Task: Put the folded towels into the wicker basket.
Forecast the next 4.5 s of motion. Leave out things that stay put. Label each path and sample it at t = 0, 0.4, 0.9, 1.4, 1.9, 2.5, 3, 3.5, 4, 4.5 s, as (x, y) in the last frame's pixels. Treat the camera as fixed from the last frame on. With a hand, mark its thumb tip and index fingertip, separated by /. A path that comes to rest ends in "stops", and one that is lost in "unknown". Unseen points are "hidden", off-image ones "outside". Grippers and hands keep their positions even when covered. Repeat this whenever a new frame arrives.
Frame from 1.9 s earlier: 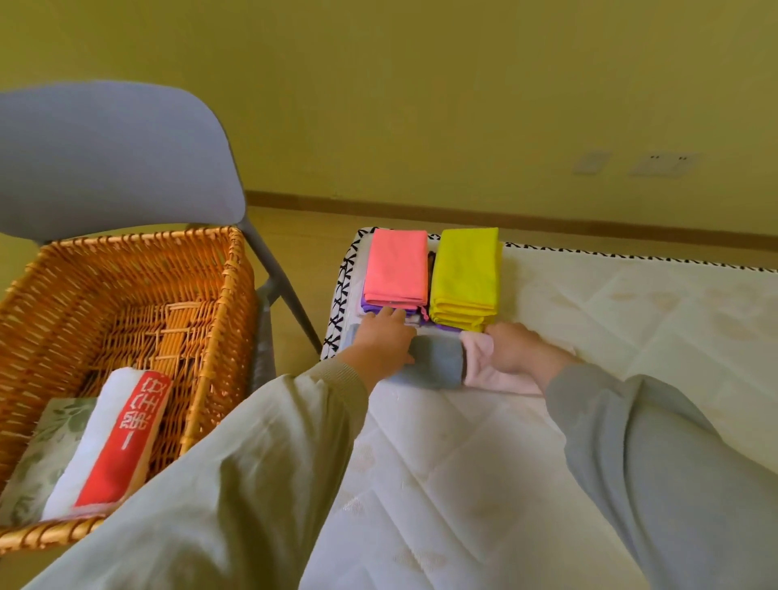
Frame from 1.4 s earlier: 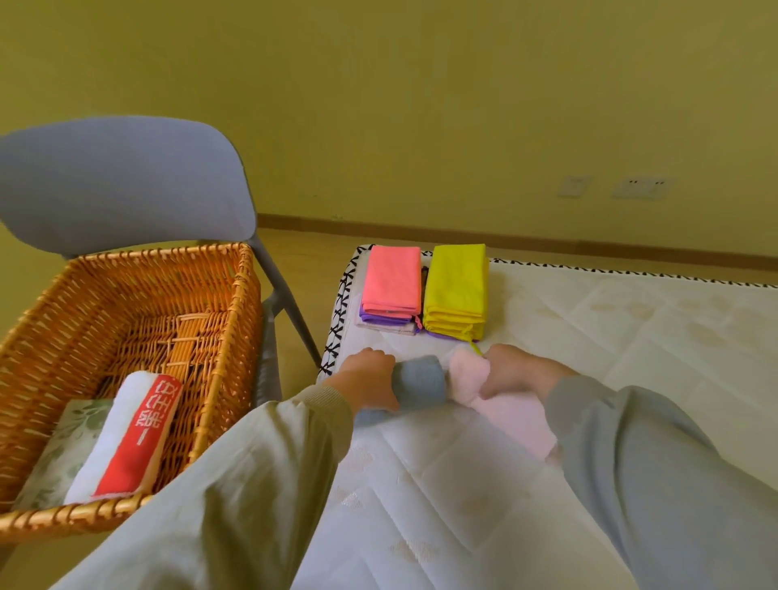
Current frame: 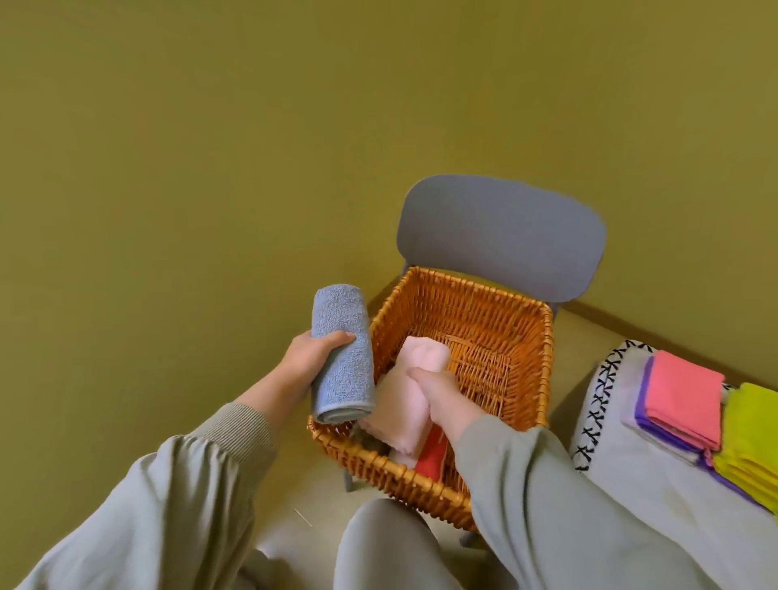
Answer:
blue rolled towel: (342, 353) (343, 356) (346, 356) (355, 362) (411, 384) (485, 362) (486, 393) (470, 443) (472, 454) (474, 458)
pale pink folded towel: (405, 395) (382, 404) (379, 415) (384, 423) (376, 398) stops
left hand: (356, 338)/(345, 339) (357, 338)/(346, 339) (360, 337)/(348, 339) (372, 345)/(358, 346) (434, 379)/(425, 371) (476, 419)/(473, 389) (420, 472)/(448, 402) (415, 470)/(439, 399) (414, 473)/(443, 402) (411, 463)/(448, 385)
right hand: (405, 368)/(426, 379) (366, 390)/(373, 399) (376, 408)/(387, 354) (373, 379)/(385, 352) (434, 345)/(421, 324) (490, 311)/(486, 307) (483, 348)/(494, 343) (472, 401)/(476, 400) (486, 409)/(486, 409) (484, 491)/(472, 404)

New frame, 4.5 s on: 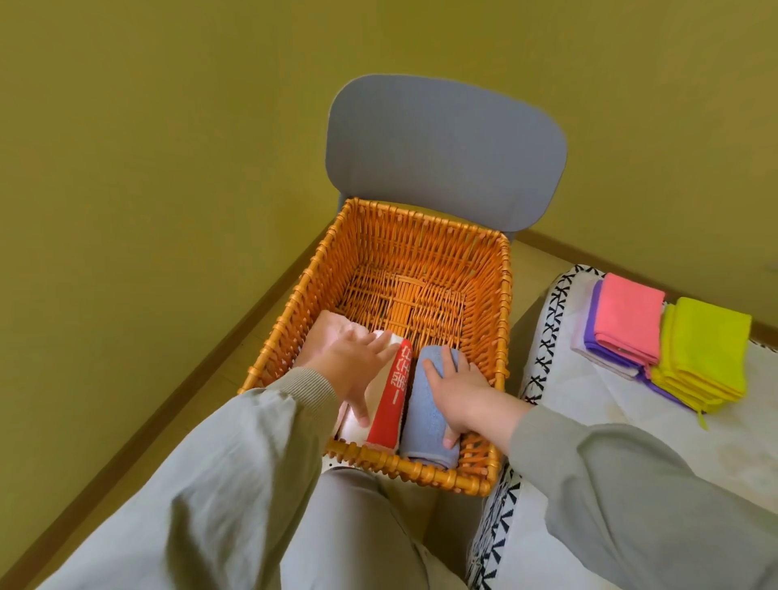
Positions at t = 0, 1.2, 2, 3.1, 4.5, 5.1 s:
coral and purple towel stack: (626, 321) (626, 321) (624, 326) (613, 291) (387, 276) (374, 277)
left hand: (366, 423)/(402, 334) (518, 338)/(529, 329) (603, 315)/(580, 326) (590, 290)/(588, 291) (318, 279)/(320, 275) (313, 282)/(318, 276)
right hand: (444, 440)/(428, 351) (586, 355)/(572, 330) (624, 338)/(617, 342) (623, 282)/(595, 301) (394, 276)/(390, 276) (372, 259)/(379, 273)

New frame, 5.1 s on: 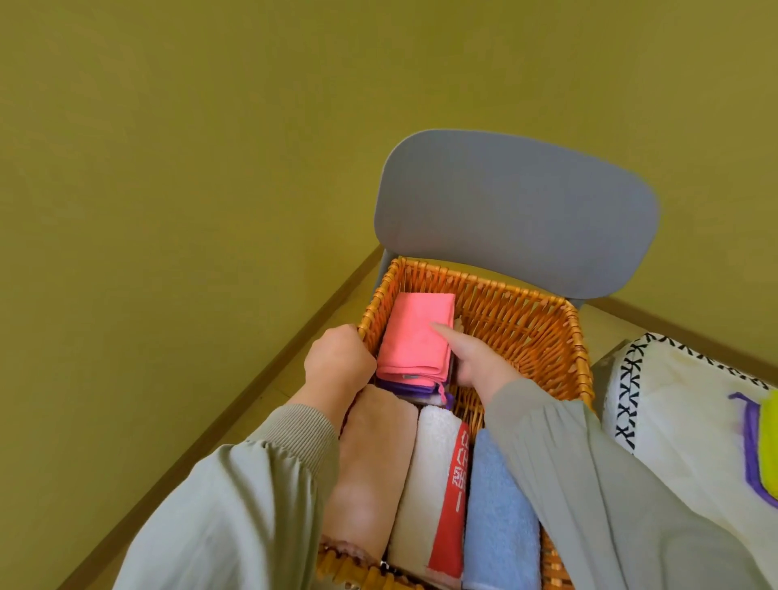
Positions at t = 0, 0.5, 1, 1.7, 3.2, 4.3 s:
yellow towel stack: (766, 444) (766, 444) (766, 444) (766, 444) (756, 440) (705, 437)
left hand: (354, 353)/(359, 345) (354, 353)/(358, 346) (354, 350)/(359, 347) (355, 349)/(358, 346) (719, 531)/(690, 456) outside/(731, 419)
right hand: (418, 324)/(423, 338) (428, 348)/(431, 332) (439, 337)/(466, 312) (396, 343)/(413, 312) outside outside

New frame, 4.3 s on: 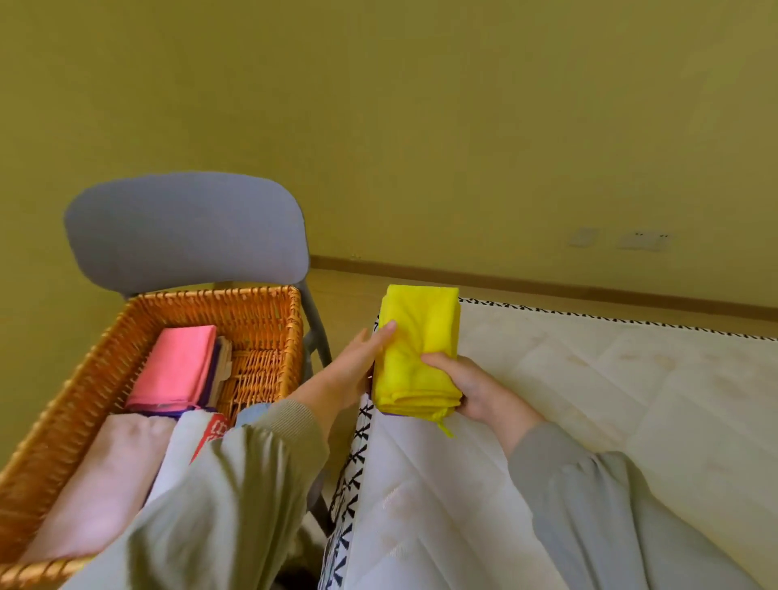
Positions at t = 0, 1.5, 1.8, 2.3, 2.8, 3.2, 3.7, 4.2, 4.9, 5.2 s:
yellow towel stack: (418, 350) (113, 411) (103, 432) (161, 406) (189, 359) (178, 357) (192, 326) (223, 351) (227, 350) (244, 359)
left hand: (399, 320)/(388, 331) (168, 368)/(146, 326) (158, 386)/(147, 340) (170, 411)/(192, 347) (175, 369)/(194, 366) (177, 356)/(160, 361) (148, 338)/(184, 347) (199, 403)/(186, 370) stops
right hand: (416, 357)/(413, 355) (174, 413)/(192, 328) (135, 428)/(180, 341) (217, 350)/(213, 350) (266, 308)/(201, 348) (209, 299)/(186, 329) (204, 298)/(218, 305) (224, 329)/(245, 310) (238, 331)/(254, 332) (254, 334)/(270, 330)

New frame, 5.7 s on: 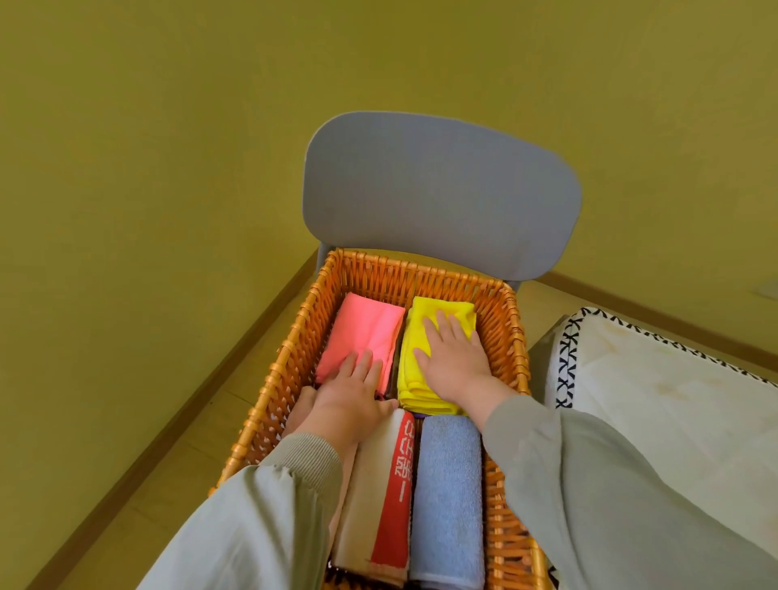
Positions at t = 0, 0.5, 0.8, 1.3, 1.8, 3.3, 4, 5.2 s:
blue rolled towel: (449, 501) (449, 501) (449, 501) (447, 490) (449, 505) (189, 212) hidden hidden
pale pink folded towel: (331, 462) (331, 462) (331, 462) (309, 465) (295, 489) outside hidden hidden
coral and purple towel stack: (362, 341) (362, 341) (362, 341) (359, 355) (347, 369) outside hidden hidden
yellow towel stack: (438, 353) (438, 353) (438, 353) (444, 361) (438, 370) outside hidden hidden
wicker basket: (395, 414) (395, 414) (395, 414) (396, 413) (391, 424) (43, 176) hidden hidden
left hand: (395, 393)/(377, 352) (394, 392)/(378, 351) (358, 378)/(367, 345) (275, 395)/(258, 373) (256, 414)/(248, 405) unknown
right hand: (415, 343)/(427, 313) (420, 349)/(443, 321) (431, 352)/(446, 331) (490, 398)/(510, 392) (521, 425)/(522, 429) outside unknown

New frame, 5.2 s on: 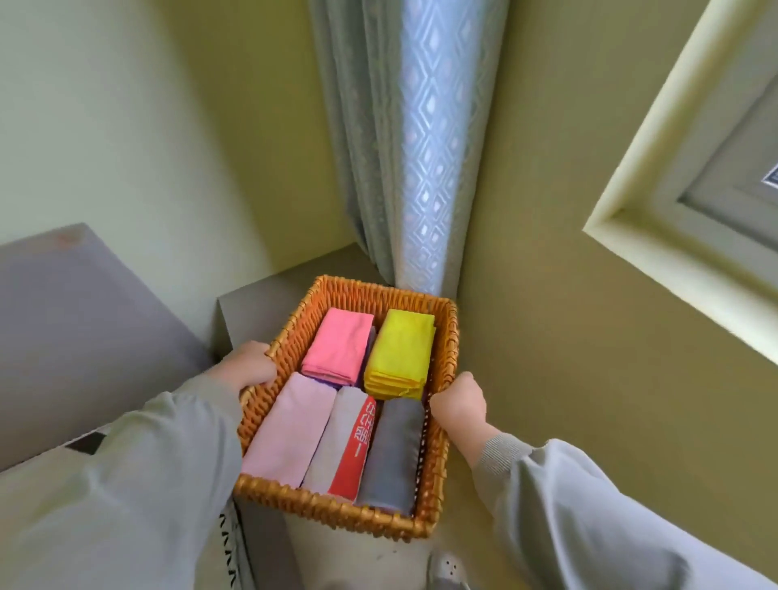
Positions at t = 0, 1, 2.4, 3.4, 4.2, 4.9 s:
blue rolled towel: (393, 454) (283, 324) hidden hidden hidden hidden
pale pink folded towel: (289, 431) (258, 283) hidden hidden hidden hidden
coral and purple towel stack: (339, 347) (313, 256) hidden hidden hidden hidden
yellow towel stack: (400, 354) (337, 280) hidden hidden hidden hidden
wicker basket: (353, 401) (297, 294) hidden hidden hidden hidden
left hand: (266, 385)/(274, 373) (276, 257)/(271, 260) unknown
right hand: (439, 393)/(452, 389) (322, 321)/(328, 328) unknown

